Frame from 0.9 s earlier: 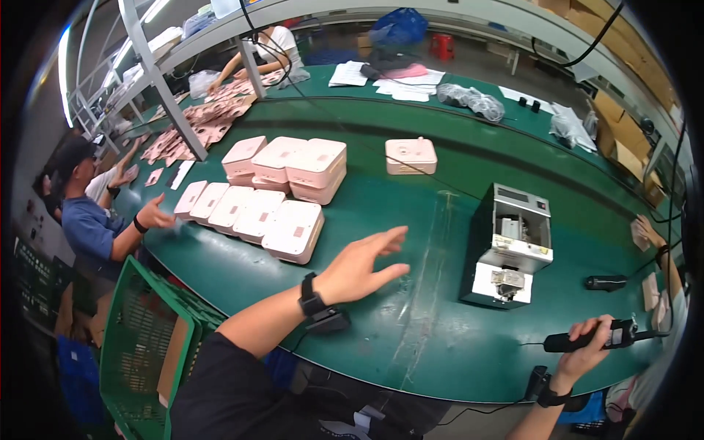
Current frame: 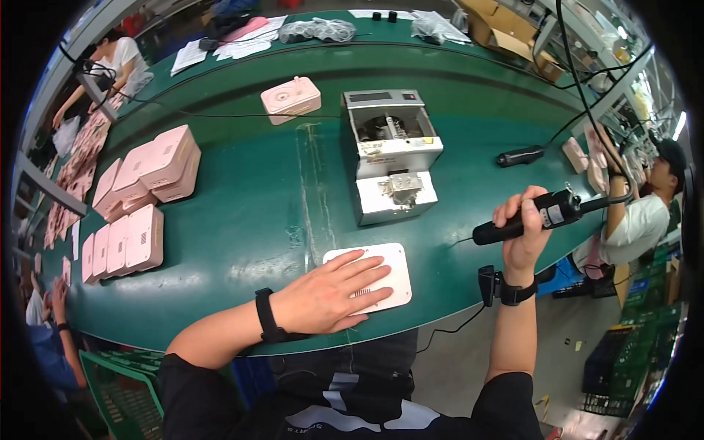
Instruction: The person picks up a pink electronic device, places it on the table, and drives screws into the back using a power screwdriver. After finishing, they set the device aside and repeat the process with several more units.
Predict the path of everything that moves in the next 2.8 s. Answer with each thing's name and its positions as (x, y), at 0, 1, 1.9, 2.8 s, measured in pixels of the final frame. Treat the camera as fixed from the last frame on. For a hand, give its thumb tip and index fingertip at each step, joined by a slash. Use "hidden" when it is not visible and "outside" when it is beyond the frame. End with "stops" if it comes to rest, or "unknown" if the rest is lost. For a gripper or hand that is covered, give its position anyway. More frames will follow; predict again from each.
pink electronic device: (370, 277) (367, 266) hidden (392, 259)
black power screwdriver: (530, 217) (494, 185) (484, 191) (491, 150)
left hand: (364, 316)/(390, 289) (350, 306)/(363, 254) unknown
right hand: (528, 196)/(528, 193) (488, 156)/(475, 153) (478, 174)/(468, 168) (482, 122)/(472, 125)

